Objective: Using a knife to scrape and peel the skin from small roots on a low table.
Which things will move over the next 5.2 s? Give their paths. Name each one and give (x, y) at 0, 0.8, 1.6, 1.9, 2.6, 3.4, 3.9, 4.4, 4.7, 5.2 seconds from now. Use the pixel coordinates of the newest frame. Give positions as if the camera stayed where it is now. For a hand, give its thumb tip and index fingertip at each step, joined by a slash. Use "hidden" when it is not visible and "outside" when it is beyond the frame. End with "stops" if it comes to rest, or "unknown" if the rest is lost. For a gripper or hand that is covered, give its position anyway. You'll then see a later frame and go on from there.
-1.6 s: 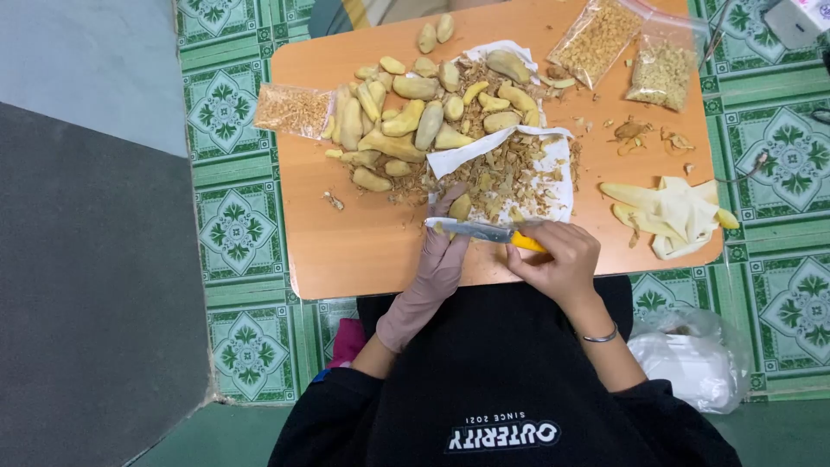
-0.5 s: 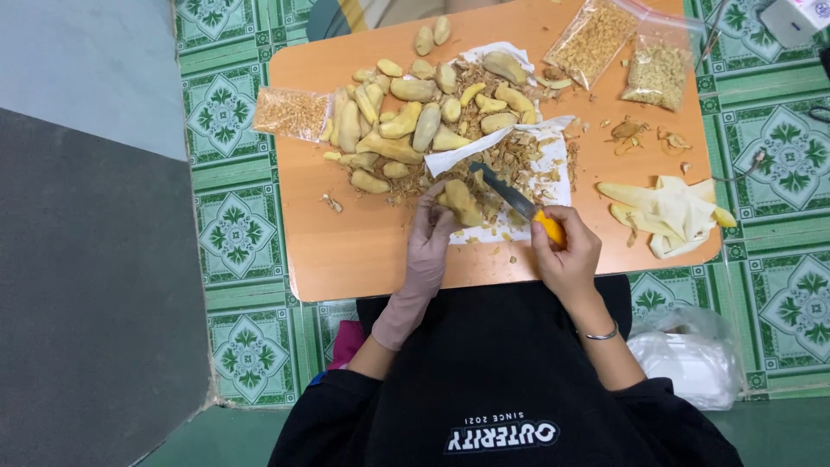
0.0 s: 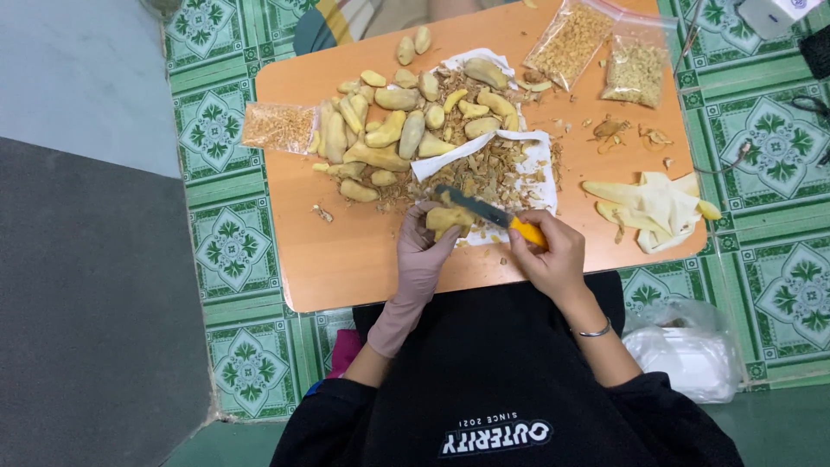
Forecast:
yellow-handled knife: (494, 215) (491, 222) (480, 230) (481, 229) (478, 228) (477, 231) (481, 231) (481, 233) (483, 231) (484, 224)
knobby yellowish root: (447, 219) (438, 206) (436, 203) (440, 202) (475, 218) (470, 222) (466, 220) (456, 217) (443, 213) (431, 221)
left hand: (460, 230)/(440, 205) (451, 219)/(427, 187) (451, 223)/(430, 185) (444, 224)/(429, 186) (476, 244)/(474, 205) (469, 244)/(470, 209) (468, 234)/(470, 207) (459, 228)/(457, 209) (444, 223)/(439, 195) (435, 224)/(411, 192)
right hand: (511, 227)/(521, 222) (505, 234)/(515, 231) (497, 243)/(507, 234) (497, 241)/(508, 232) (495, 240)/(504, 232) (495, 242)/(506, 235) (495, 242)/(508, 235) (496, 244)/(507, 235) (497, 242)/(508, 235) (500, 237)/(512, 230)

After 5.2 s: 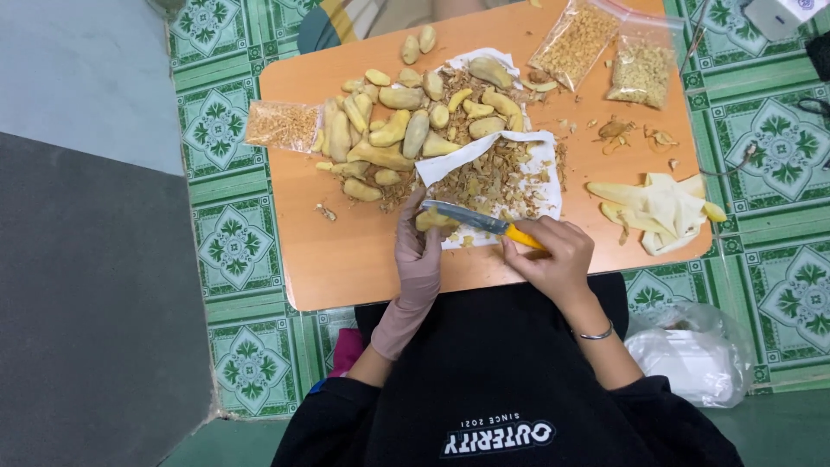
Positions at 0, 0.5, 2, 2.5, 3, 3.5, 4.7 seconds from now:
yellow-handled knife: (489, 223) (486, 231) (490, 228) (488, 233) (488, 233) (535, 197) (650, 169)
knobby yellowish root: (436, 219) (433, 215) (425, 224) (418, 220) (416, 224) (435, 221) (443, 220)
left hand: (440, 223)/(415, 191) (426, 221)/(413, 187) (420, 227)/(407, 203) (413, 229)/(387, 207) (407, 226)/(383, 199) (436, 224)/(402, 191) (444, 221)/(425, 189)
right hand: (504, 236)/(517, 229) (501, 242)/(516, 234) (502, 239)/(517, 232) (501, 242)/(517, 237) (503, 242)/(518, 238) (545, 219)/(554, 214) (608, 207)/(604, 191)

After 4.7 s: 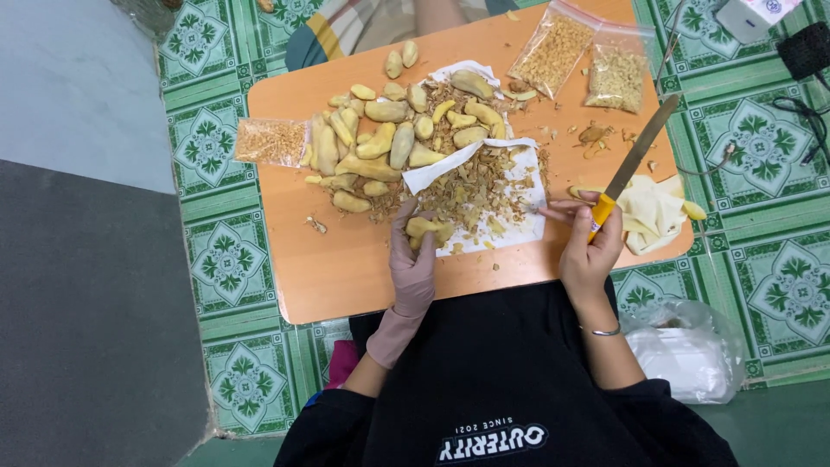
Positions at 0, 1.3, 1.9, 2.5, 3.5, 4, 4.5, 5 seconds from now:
yellow-handled knife: (624, 173) (619, 167) (617, 166) (613, 165) (609, 166) (602, 166) (591, 167) (511, 213)
right hand: (586, 211)/(581, 195) (585, 207)/(578, 193) (581, 208)/(576, 194) (584, 207)/(575, 195) (581, 209)/(570, 196) (576, 206)/(567, 196) (569, 205)/(560, 195) (525, 230)/(529, 222)

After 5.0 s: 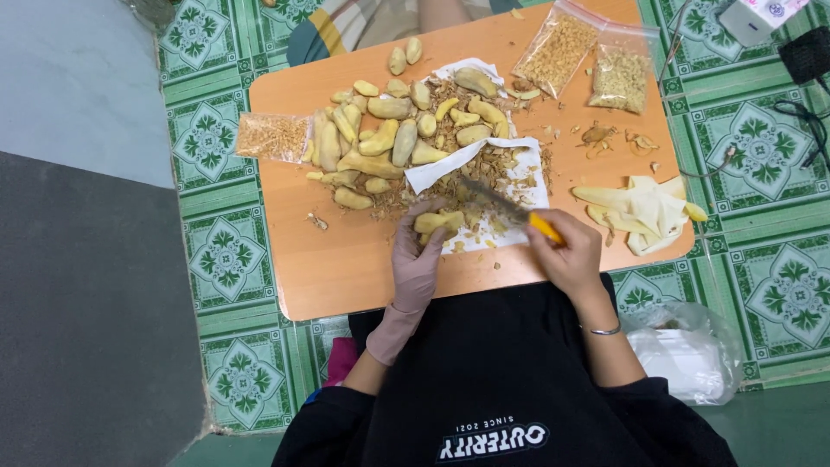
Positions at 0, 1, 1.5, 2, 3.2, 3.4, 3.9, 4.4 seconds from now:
yellow-handled knife: (514, 211) (489, 235) (490, 232) (490, 230) (491, 233) (490, 232) (491, 232) (504, 219)
knobby yellowish root: (438, 223) (429, 225) (427, 224) (421, 228) (421, 231) (423, 231) (420, 230) (424, 222)
left hand: (444, 227)/(428, 199) (445, 226)/(420, 200) (440, 230)/(417, 202) (437, 228)/(414, 201) (441, 228)/(413, 198) (440, 230)/(411, 197) (439, 226)/(412, 196) (440, 224)/(421, 201)
right hand: (527, 228)/(532, 220) (506, 246)/(518, 235) (510, 244)/(521, 235) (510, 243)/(521, 234) (511, 243)/(523, 236) (510, 243)/(520, 236) (511, 241)/(522, 238) (523, 234)/(533, 228)

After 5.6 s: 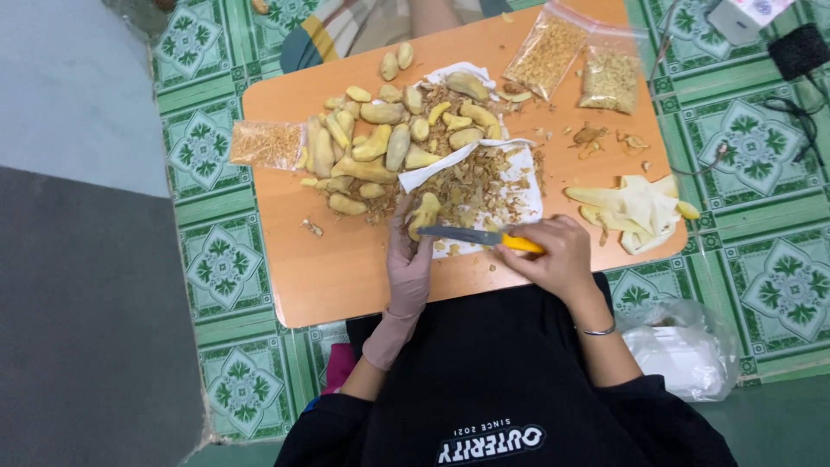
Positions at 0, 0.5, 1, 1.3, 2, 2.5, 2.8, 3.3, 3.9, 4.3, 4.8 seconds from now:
yellow-handled knife: (482, 237) (502, 200) (568, 199) (570, 208) (565, 202) (573, 199) (593, 209) (482, 221) (511, 206) (516, 208) (495, 209)
left hand: (433, 228)/(416, 201) (433, 231)/(417, 197) (430, 231)/(413, 198) (435, 233)/(418, 200) (433, 234)/(418, 200) (422, 235)/(411, 199) (424, 238)/(407, 198) (437, 233)/(414, 195) (451, 235)/(430, 203) (454, 236)/(432, 204) (445, 236)/(425, 202)
right hand: (501, 247)/(515, 238) (518, 224)/(530, 210) (584, 222)/(602, 217) (585, 233)/(604, 228) (590, 223)/(585, 225) (597, 220)/(596, 224) (612, 243)/(616, 237) (497, 238)/(503, 228) (510, 232)/(519, 226) (512, 230)/(522, 222) (506, 228)/(515, 220)

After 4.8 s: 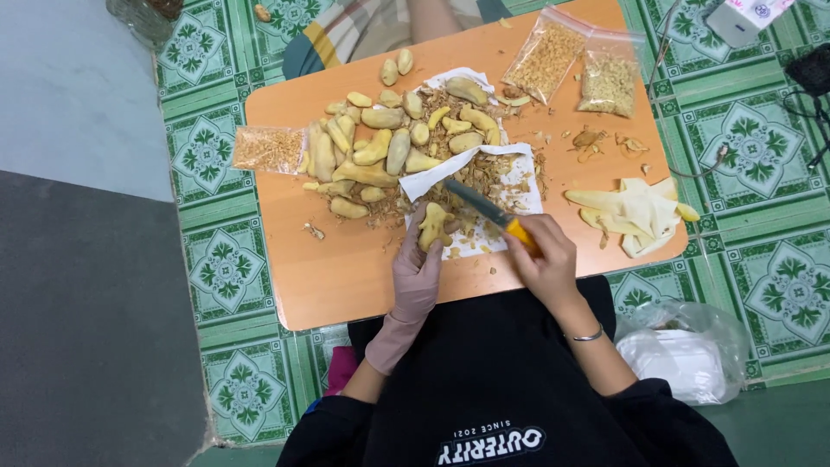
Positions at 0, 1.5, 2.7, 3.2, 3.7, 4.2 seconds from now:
yellow-handled knife: (494, 213) (469, 245) (475, 241) (489, 226) (483, 245) (486, 241)
left hand: (445, 240)/(424, 206) (446, 240)/(442, 216) (438, 245)/(416, 207) stops
right hand: (505, 232)/(514, 224) (481, 253)/(495, 246) (488, 253)/(502, 244) (499, 237)/(512, 234) (497, 255)/(512, 250) (499, 252)/(512, 247)

